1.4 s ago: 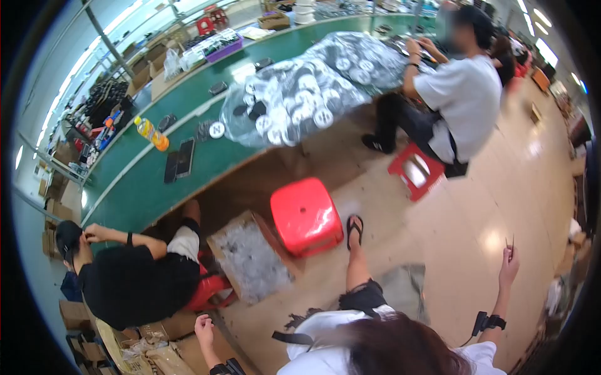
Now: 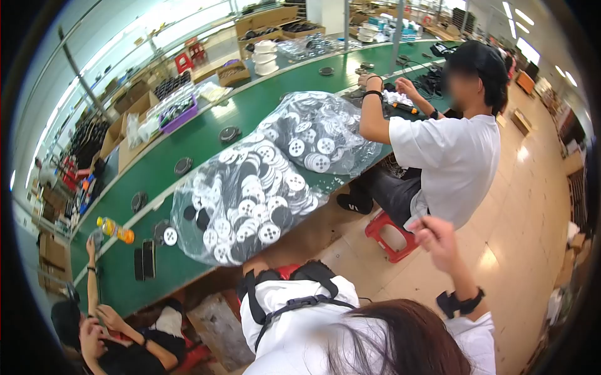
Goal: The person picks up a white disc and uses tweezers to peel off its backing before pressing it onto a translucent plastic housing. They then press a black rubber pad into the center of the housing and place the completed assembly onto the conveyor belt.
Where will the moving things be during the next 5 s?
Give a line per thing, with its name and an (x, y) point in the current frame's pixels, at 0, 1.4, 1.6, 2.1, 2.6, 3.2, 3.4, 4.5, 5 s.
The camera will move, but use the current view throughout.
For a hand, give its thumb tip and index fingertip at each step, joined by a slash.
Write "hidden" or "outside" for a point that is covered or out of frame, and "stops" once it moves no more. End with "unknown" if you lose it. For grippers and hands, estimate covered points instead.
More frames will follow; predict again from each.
metal tweezers: (420, 223) hidden hidden (169, 208) (178, 216) (180, 222) stops
black rubber pad: (170, 236) (170, 236) (170, 236) (160, 227) (173, 224) (172, 228) (172, 227) (174, 228) (176, 229)
white backing paper disc: (170, 236) (170, 236) (170, 236) (160, 227) (173, 224) (172, 229) (172, 228) (174, 230) (176, 230)
left hand: (97, 328)/(96, 322) (179, 266)/(178, 264) (162, 248)/(162, 249) (159, 226)/(160, 223) (172, 224)/(172, 218) (171, 228)/(168, 224) stops
right hand: (421, 230)/(415, 232) (232, 225)/(235, 211) (185, 223)/(181, 216) (173, 211)/(168, 205) (180, 215)/(177, 211) (184, 222)/(178, 214) (184, 222)/(178, 214) (186, 221)/(180, 215) (191, 224)/(181, 216)

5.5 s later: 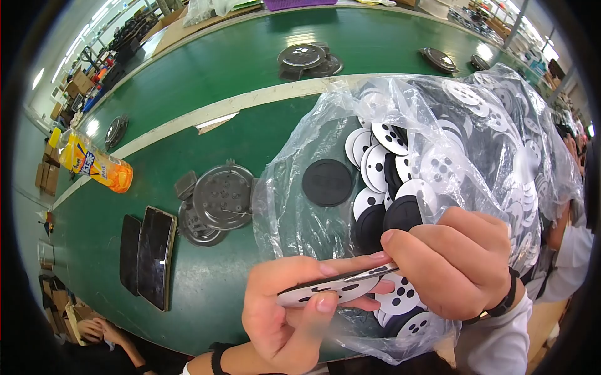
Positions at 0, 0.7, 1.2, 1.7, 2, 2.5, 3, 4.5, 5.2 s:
metal tweezers: (377, 272) (377, 279) (375, 273) (376, 272) (376, 276) (379, 272) (362, 292) (364, 296) outside
black rubber pad: (329, 283) (328, 282) (327, 283) (330, 282) (326, 279) (330, 283) (324, 265) (331, 267) (101, 353)
white backing paper disc: (329, 290) (330, 286) (327, 289) (330, 287) (326, 284) (331, 287) (325, 271) (340, 285) outside
left hand: (318, 292)/(286, 259) (319, 288)/(297, 264) (334, 291)/(303, 255) (333, 288)/(307, 254) (329, 288)/(304, 253) (319, 290)/(294, 261) (323, 274)/(321, 238) (318, 260)/(333, 250) (86, 360)/(80, 347)
right hand: (412, 262)/(401, 236) (420, 282)/(404, 246) (409, 258)/(401, 237) (408, 268)/(400, 243) (395, 264)/(397, 239) (400, 263)/(396, 241) (380, 283)/(393, 271) (390, 278)/(397, 280) outside

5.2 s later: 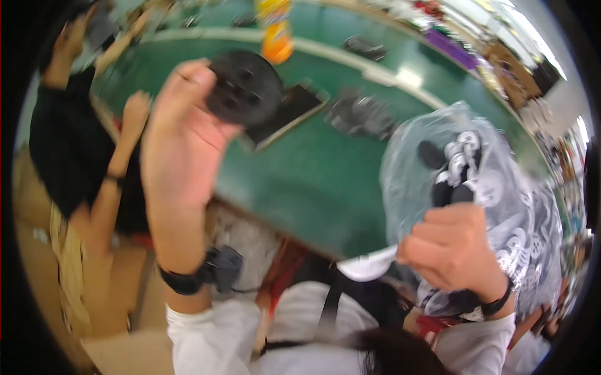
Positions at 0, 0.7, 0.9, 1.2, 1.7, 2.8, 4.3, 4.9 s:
metal tweezers: (394, 255) (220, 239) (225, 222) (481, 183) (422, 183) stops
black rubber pad: (242, 88) (137, 301) (146, 271) (251, 276) (421, 334) (477, 180) (491, 181) (463, 194)
white backing paper disc: (367, 265) (212, 270) hidden hidden hidden hidden hidden hidden
translucent gray plastic housing: (372, 116) (372, 116) (372, 116) (372, 116) (372, 116) (372, 116) (435, 134) (435, 174)
left hand: (196, 74)/(213, 62) (123, 302)/(123, 295) (128, 272)/(130, 265) (234, 276)/(240, 267) (408, 331)/(421, 331) (463, 175)/(467, 176) (434, 87)/(460, 115) (442, 116)/(452, 146)
right hand: (410, 258)/(420, 253) (220, 258)/(221, 248) (214, 261)/(203, 236) (475, 212)/(496, 165) (436, 339)/(413, 285) (478, 200)/(474, 168) (498, 185)/(494, 162) (464, 201)/(462, 179)

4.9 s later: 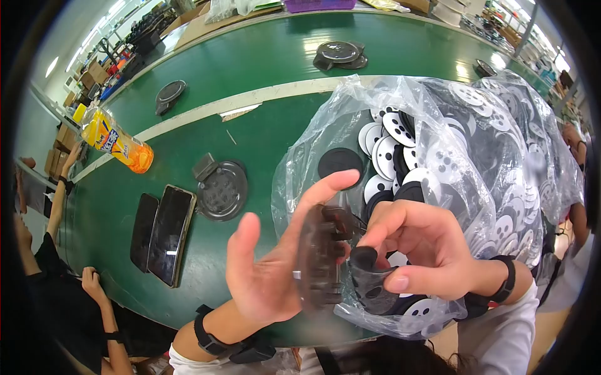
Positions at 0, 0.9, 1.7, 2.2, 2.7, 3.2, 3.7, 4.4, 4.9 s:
black rubber pad: (372, 279) (384, 268) (379, 279) (387, 266) (382, 251) (380, 268) (382, 265) (377, 270) (377, 266)
translucent gray plastic housing: (319, 260) (334, 234) (375, 257) (372, 262) (369, 249) (372, 246) stops
left hand: (243, 220)/(341, 176) (313, 273)/(326, 209) (340, 299)/(346, 253) (342, 293)/(355, 244) (333, 273)/(335, 249) (343, 268)/(334, 257) (352, 261)/(336, 257) (349, 268)/(339, 257) (319, 248)/(326, 255)
right hand: (378, 287)/(363, 252) (396, 263)/(390, 239) (382, 280)/(396, 270) (387, 270)/(394, 249) (386, 265)/(386, 241) (379, 286)/(393, 259) (375, 289)/(398, 249) (371, 288)/(394, 241) (370, 279)/(386, 233)

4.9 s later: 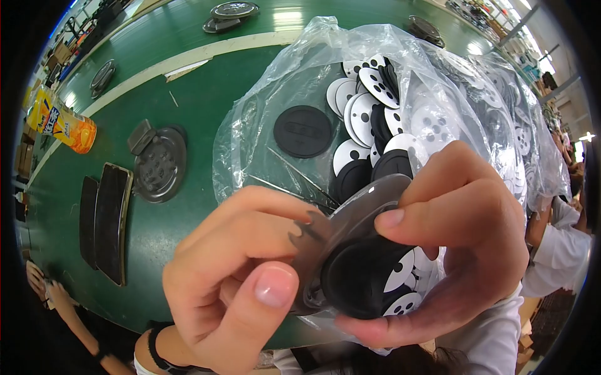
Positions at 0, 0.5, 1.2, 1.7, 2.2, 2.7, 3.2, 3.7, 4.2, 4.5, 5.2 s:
black rubber pad: (364, 277) (369, 263) (365, 258) (363, 254) (374, 252) (375, 253) (373, 254) (373, 249) (368, 241) (366, 238) (362, 251)
translucent gray plastic housing: (349, 236) (353, 223) (350, 219) (347, 215) (350, 216) (356, 225) (354, 217) (360, 206) (357, 201) (357, 195) (343, 223)
left hand: (266, 268)/(284, 259) (269, 276)/(286, 246) (316, 308)/(285, 228) (314, 295)/(289, 237) (317, 293)/(295, 237) (319, 288)/(305, 221) (314, 287)/(305, 224) (321, 302)/(324, 214) (294, 290)/(299, 215) (311, 289)/(307, 222) (314, 280)/(293, 239)
right hand: (351, 288)/(386, 233) (343, 299)/(392, 208) (336, 274)/(401, 187) (339, 278)/(386, 184) (344, 257)/(384, 182) (382, 285)/(404, 223) (370, 288)/(395, 229) (357, 274)/(389, 199) (358, 268)/(379, 188) (358, 264)/(382, 188) (403, 242)/(420, 206)

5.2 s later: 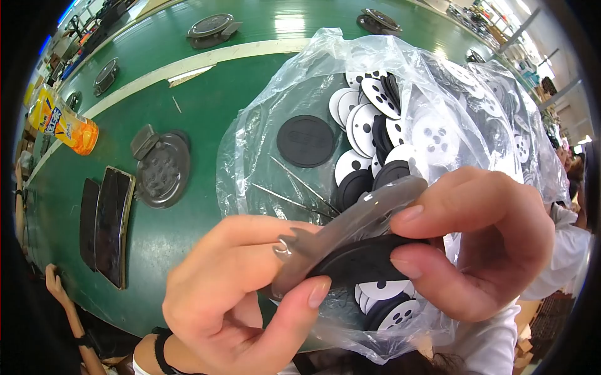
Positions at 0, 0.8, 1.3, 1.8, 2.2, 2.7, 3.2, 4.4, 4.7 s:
black rubber pad: (364, 262) (339, 232) (336, 200) (392, 201) outside outside stops
translucent gray plastic housing: (346, 234) (331, 223) (331, 204) (384, 198) outside outside stops
translucent gray plastic housing: (162, 170) (162, 170) (162, 170) (162, 170) (162, 170) (143, 159) (123, 173) (245, 279) (245, 279)
pair of white-backed rubber discs: hidden hidden hidden hidden hidden hidden hidden (217, 165) (222, 184)
left hand: (318, 288)/(298, 249) (286, 233)/(278, 194) (304, 246)/(310, 211) (321, 317)/(308, 187) (309, 243)/(324, 231) (155, 156)/(142, 120) (122, 136)/(129, 88) (183, 136)/(195, 166) (207, 168)/(186, 172)
right hand: (403, 252)/(420, 219) (366, 251)/(338, 198) (422, 185)/(358, 207) (442, 214)/(387, 190) outside outside (387, 140)/(368, 130) (327, 200)/(333, 176) (322, 201)/(325, 176)

